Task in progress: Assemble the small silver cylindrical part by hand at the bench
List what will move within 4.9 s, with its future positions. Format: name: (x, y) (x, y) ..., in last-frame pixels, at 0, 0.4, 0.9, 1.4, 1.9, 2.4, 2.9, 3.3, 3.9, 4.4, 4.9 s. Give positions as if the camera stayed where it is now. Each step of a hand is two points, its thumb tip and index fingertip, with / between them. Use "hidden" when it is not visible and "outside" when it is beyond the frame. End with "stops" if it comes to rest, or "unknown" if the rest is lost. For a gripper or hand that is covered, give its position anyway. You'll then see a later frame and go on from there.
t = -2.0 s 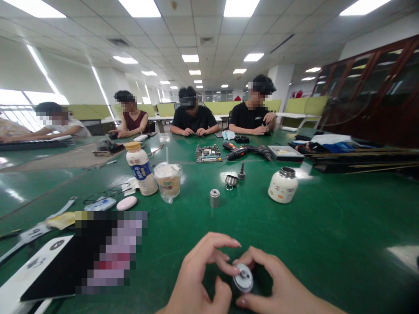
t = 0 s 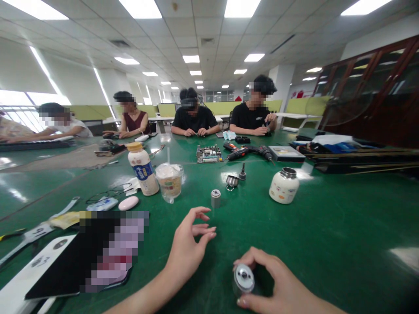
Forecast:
left hand: (214, 232)/(211, 216) (236, 259)/(233, 239) (236, 286)/(252, 249) (235, 281)/(247, 244) (241, 278)/(245, 242) (211, 232)/(208, 209) (241, 271)/(239, 235) (241, 277)/(243, 237) (242, 283)/(243, 235) (239, 280)/(247, 244) (239, 281)/(246, 243)

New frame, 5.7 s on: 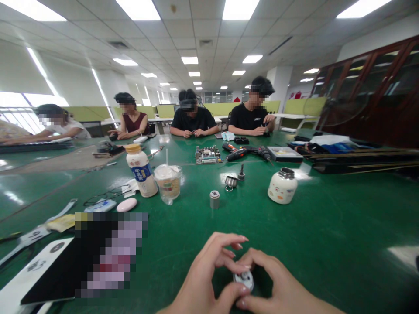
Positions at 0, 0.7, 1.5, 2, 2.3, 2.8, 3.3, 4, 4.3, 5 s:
left hand: (240, 286)/(248, 243) (226, 245)/(225, 222) (245, 279)/(245, 240) (248, 295)/(237, 242) (250, 292)/(239, 252) (247, 295)/(238, 276) unknown
right hand: (239, 303)/(239, 277) (239, 305)/(239, 280) (239, 304)/(238, 275) (246, 298)/(240, 279) (246, 298)/(238, 280) (239, 282)/(233, 273) (251, 225)/(245, 222) (251, 229)/(243, 225) (247, 242)/(245, 241) (248, 281)/(242, 275)

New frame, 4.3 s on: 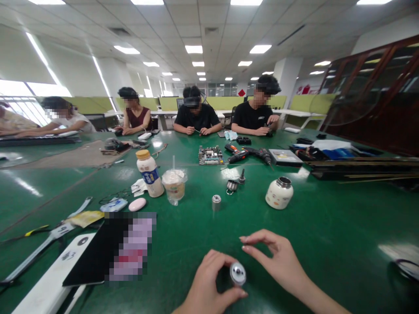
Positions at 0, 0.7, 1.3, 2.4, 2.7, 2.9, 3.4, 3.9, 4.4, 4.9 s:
left hand: (245, 296)/(238, 270) (242, 297)/(236, 260) (249, 283)/(245, 278) (239, 275)/(249, 263) (243, 278)/(250, 265) (242, 282)/(250, 267) (238, 291)/(244, 250) (236, 273)/(245, 255) (213, 237)/(216, 223) (216, 240)/(217, 222)
right hand: (243, 245)/(242, 244) (242, 278)/(237, 273) (235, 289)/(239, 276) (235, 292)/(238, 271) (234, 291)/(234, 270) (234, 291)/(234, 264) (232, 290)/(238, 275) (231, 294)/(237, 279) (230, 293)/(238, 276) (231, 293)/(238, 275)

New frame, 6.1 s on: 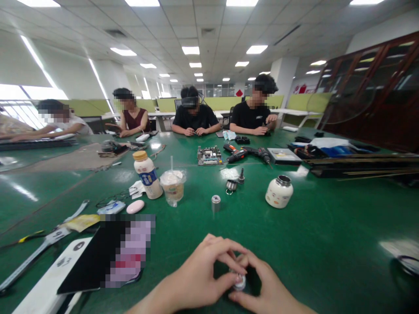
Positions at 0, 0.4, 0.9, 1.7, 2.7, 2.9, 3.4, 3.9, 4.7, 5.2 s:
left hand: (238, 279)/(249, 254) (243, 299)/(238, 248) (241, 295)/(239, 251) (253, 312)/(245, 267) (254, 312)/(246, 270) (254, 312)/(245, 271) (254, 310)/(246, 270) (253, 309)/(245, 269) (251, 303)/(246, 268) (252, 307)/(247, 267)
right hand: (233, 294)/(237, 278) (252, 286)/(246, 261) (248, 274)/(243, 261) (247, 234)/(250, 232) (244, 270)/(247, 263) (242, 277)/(242, 272) (248, 239)/(255, 233) (244, 239)/(247, 232) (246, 279)/(241, 268) (244, 276)/(241, 267)

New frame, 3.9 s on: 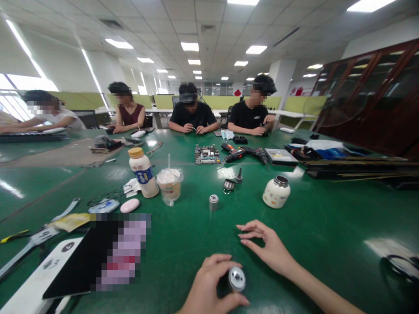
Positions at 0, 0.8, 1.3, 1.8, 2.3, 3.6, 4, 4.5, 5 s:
left hand: (249, 309)/(241, 270) (247, 304)/(243, 268) (248, 307)/(244, 267) (242, 302)/(244, 268) (244, 303)/(244, 271) (242, 301)/(243, 267) (243, 302)/(241, 260) (231, 270)/(232, 254) (212, 241)/(214, 224)
right hand: (241, 239)/(244, 232) (243, 280)/(239, 269) (242, 277)/(239, 269) (248, 282)/(236, 267) (244, 277)/(234, 263) (237, 274)/(236, 266) (241, 282)/(236, 259) (244, 302)/(230, 267) (236, 295)/(228, 272)

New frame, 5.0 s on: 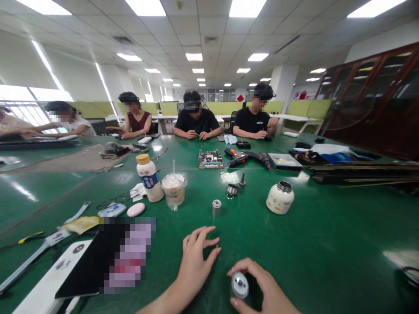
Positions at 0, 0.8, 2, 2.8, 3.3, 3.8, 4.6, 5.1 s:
left hand: (215, 247)/(217, 229) (230, 283)/(240, 270) (237, 282)/(237, 235) (233, 280)/(239, 249) (245, 290)/(235, 251) (239, 287)/(238, 245) (233, 266)/(228, 231) (238, 290)/(243, 248)
right hand: (240, 304)/(231, 279) (236, 297)/(229, 286) outside/(232, 285) (231, 310)/(235, 285) (232, 306)/(236, 288) (227, 309)/(238, 288) stops

